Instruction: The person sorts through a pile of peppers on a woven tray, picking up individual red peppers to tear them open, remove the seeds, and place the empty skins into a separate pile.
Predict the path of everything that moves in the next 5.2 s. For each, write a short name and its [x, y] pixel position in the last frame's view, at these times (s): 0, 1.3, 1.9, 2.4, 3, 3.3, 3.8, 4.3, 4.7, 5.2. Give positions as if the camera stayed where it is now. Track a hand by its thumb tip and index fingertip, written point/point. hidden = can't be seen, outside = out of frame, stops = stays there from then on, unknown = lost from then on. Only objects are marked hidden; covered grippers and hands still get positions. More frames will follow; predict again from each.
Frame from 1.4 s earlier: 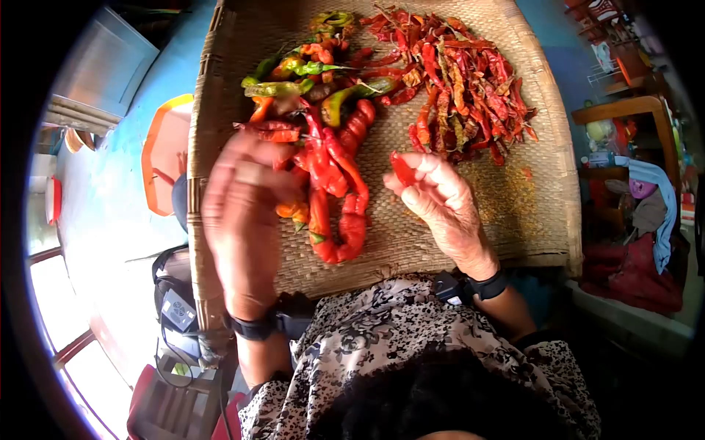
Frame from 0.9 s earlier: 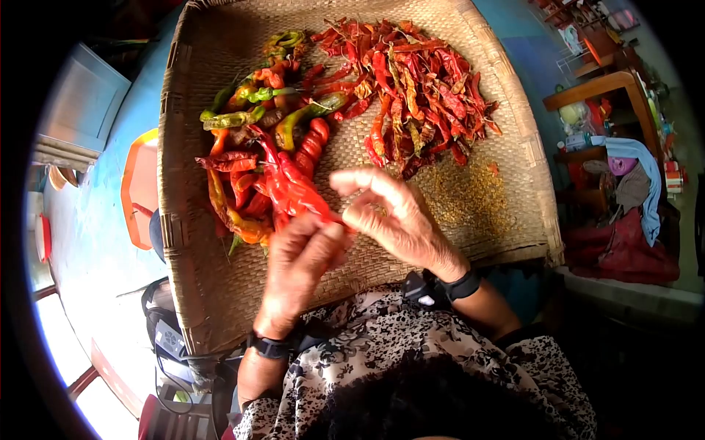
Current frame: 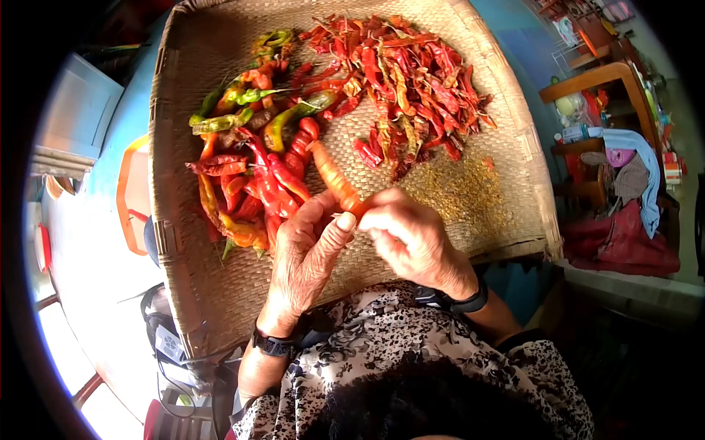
orange pepper with stem: [336, 181] [333, 196] hidden hidden hidden hidden hidden hidden hidden hidden
glossy red dried pepper: [367, 153] [367, 153] [367, 153] [370, 154] [351, 201] [153, 163] hidden hidden hidden hidden
yellow-brown dried pepper: [412, 137] [412, 137] [412, 137] [412, 137] [412, 137] [412, 137] [412, 137] [403, 128] [397, 130] [357, 214]
left hand: [348, 211]/[348, 193] [344, 208]/[347, 206] [98, 227]/[104, 198] [325, 198]/[328, 175] [330, 194]/[340, 200] [135, 188]/[148, 165] [342, 221]/[345, 206] [101, 212]/[98, 195] [218, 188]/[218, 170] [330, 210]/[334, 201]
right hand: [373, 221]/[365, 217] [361, 223]/[352, 217] [377, 183]/[364, 159] [382, 170]/[377, 165] [368, 213]/[368, 207] [379, 202]/[380, 197] [366, 203]/[369, 197] [412, 154]/[405, 131] [413, 148]/[405, 138] [366, 227]/[365, 201]

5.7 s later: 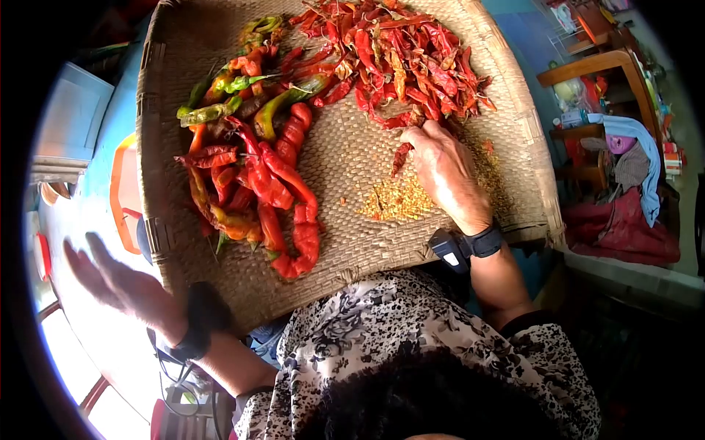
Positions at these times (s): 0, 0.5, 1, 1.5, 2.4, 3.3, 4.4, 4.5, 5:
dark red dried pepper: [401, 157] [375, 195] hidden hidden hidden hidden hidden hidden hidden
red dried pepper: [393, 121] [393, 121] [393, 121] [390, 113] [75, 251] hidden hidden hidden hidden
pile of dried red peppers: [405, 62] [405, 62] [405, 62] [405, 62] [388, 51] [395, 108] [421, 137] stops
orange-red dried pepper: hidden hidden hidden hidden hidden hidden [454, 130] [430, 159] [209, 174]
left hand: [88, 228]/[68, 235] [359, 205]/[359, 179] [119, 198]/[104, 174] [202, 187]/[198, 164] [81, 242]/[82, 216] [125, 205]/[118, 183] [306, 195]/[304, 171] [344, 201]/[341, 174] [176, 188]/[176, 166]
right hand: [420, 148]/[410, 133] [385, 192]/[387, 186] [409, 138]/[406, 111] [399, 121]/[403, 115] [428, 53]/[429, 33] [384, 78]/[394, 59] [450, 146]/[448, 137] [431, 169]/[429, 166] [407, 186]/[413, 169]

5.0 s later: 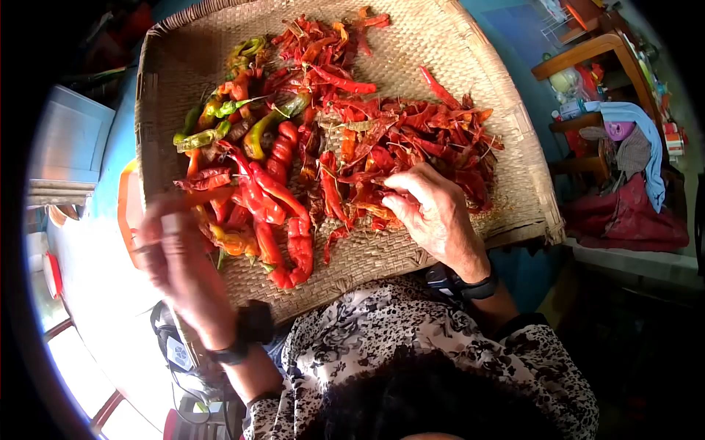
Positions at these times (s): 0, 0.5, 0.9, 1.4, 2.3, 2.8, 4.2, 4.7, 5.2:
wrinkled orange dried pepper: [377, 209] [391, 193] [385, 189] hidden hidden hidden hidden hidden hidden
slender orange pepper: hidden hidden hidden hidden hidden hidden hidden [380, 206] [104, 233]
left hand: [174, 212]/[172, 193] [215, 208]/[200, 180] [374, 219]/[366, 194] [331, 214]/[330, 195] [364, 228]/[358, 202] [123, 249]/[127, 224] [108, 262]/[120, 224] [383, 218]/[379, 186] [130, 225]/[132, 197]
right hand: [390, 195]/[395, 178] [397, 192]/[403, 188] [412, 184]/[415, 173] [383, 190]/[380, 179] [365, 230]/[362, 213] [339, 217]/[331, 199] [361, 180]/[352, 164] [388, 201]/[388, 191] [375, 189]/[361, 175]

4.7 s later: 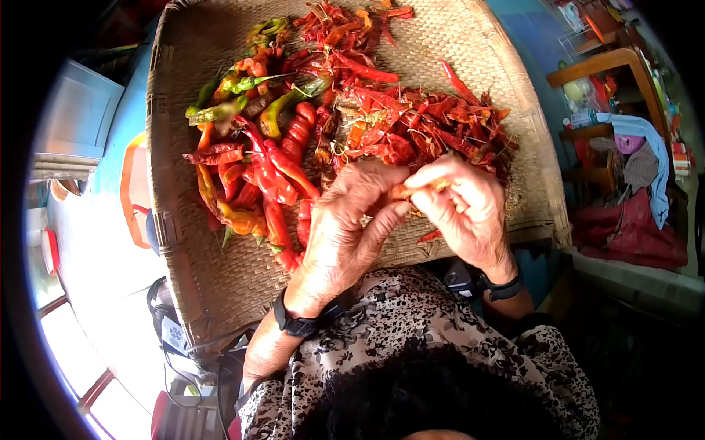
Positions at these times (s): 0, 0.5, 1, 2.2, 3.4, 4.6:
slender orange pepper: [403, 191] [105, 203] hidden hidden hidden hidden
thin red pepper: [430, 235] [430, 235] [430, 235] [430, 229] [417, 256] hidden
bunch of red pepper skins: hidden hidden hidden [390, 197] [375, 199] [331, 198]
left hand: [404, 205]/[403, 171] [134, 196]/[138, 167] [262, 178]/[264, 152] [108, 226]/[119, 184] [392, 246]/[404, 226] [327, 192]/[337, 199]
right hand: [413, 187]/[414, 177] [394, 176]/[381, 161] [406, 180]/[395, 174] [439, 226]/[441, 218] [395, 186]/[387, 181] [452, 150]/[452, 146]

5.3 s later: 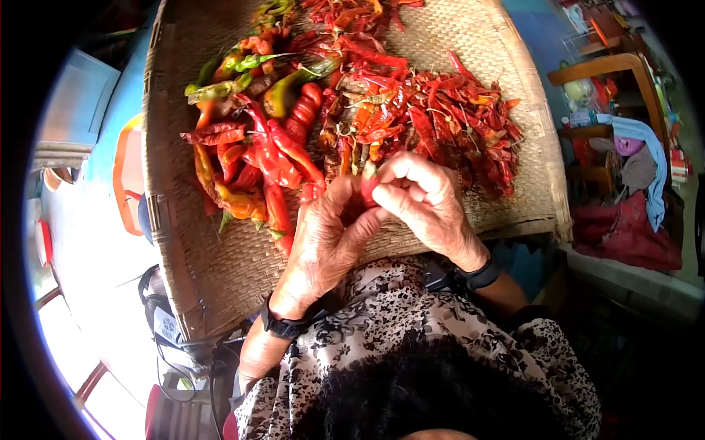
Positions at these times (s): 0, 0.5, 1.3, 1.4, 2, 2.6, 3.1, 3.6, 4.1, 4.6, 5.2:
red dried pepper: hidden [393, 174] [383, 195] [356, 179] hidden hidden hidden hidden hidden hidden hidden
narrow red pepper with stem: hidden hidden hidden hidden [402, 174] [402, 174] [369, 192] [82, 189] hidden hidden hidden
yellowish dried pepper: hidden hidden hidden hidden hidden hidden hidden [423, 179] [391, 181] [176, 162] hidden
left hand: [382, 209]/[375, 191] [87, 219]/[97, 180] [397, 208]/[391, 182] [360, 187]/[362, 180] [116, 211]/[116, 167] [352, 190]/[357, 171] [381, 198]/[379, 183] [87, 235]/[89, 209] [350, 193]/[348, 167] [182, 175]/[187, 159] [196, 168]/[214, 137]
right hand: [375, 185]/[380, 186] [420, 178]/[411, 163] [403, 194]/[405, 188] [408, 186]/[406, 181] [419, 171]/[411, 160] [424, 161]/[419, 153] [381, 196]/[390, 199] [437, 201]/[440, 189] [410, 190]/[413, 185] [439, 178]/[443, 165] [437, 183]/[439, 171]

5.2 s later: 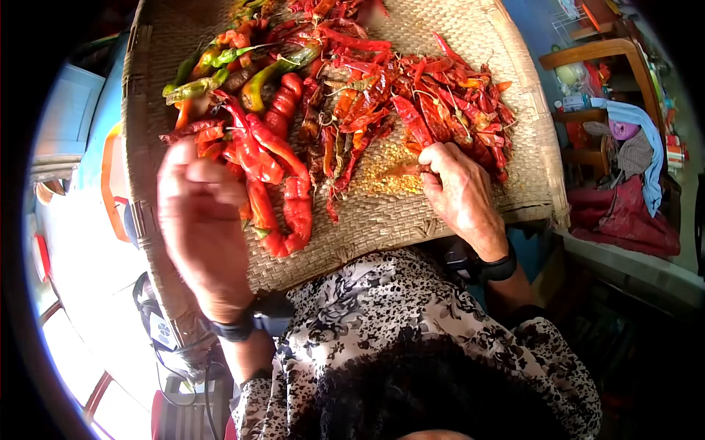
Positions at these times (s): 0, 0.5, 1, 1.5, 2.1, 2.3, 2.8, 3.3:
brownish orange dried pepper: [404, 169] [368, 201] hidden hidden hidden hidden hidden hidden
red pepper with long stem: hidden hidden hidden [429, 136] [393, 159] [347, 179] hidden hidden
curved pale pepper stem: hidden hidden hidden hidden [400, 170] [380, 178] [412, 137] [373, 170]
left hand: [170, 172]/[187, 137] [336, 192]/[341, 177] [98, 236]/[102, 197] [147, 187]/[158, 154] [370, 199]/[365, 171] [358, 193]/[355, 177] [90, 234]/[98, 194] [351, 210]/[348, 191]
right hand: [428, 171]/[429, 158] [378, 202]/[385, 181] [360, 159]/[344, 147] [428, 143]/[430, 126] [382, 185]/[375, 168] [369, 191]/[373, 184] [389, 151]/[382, 147] [352, 188]/[349, 184]

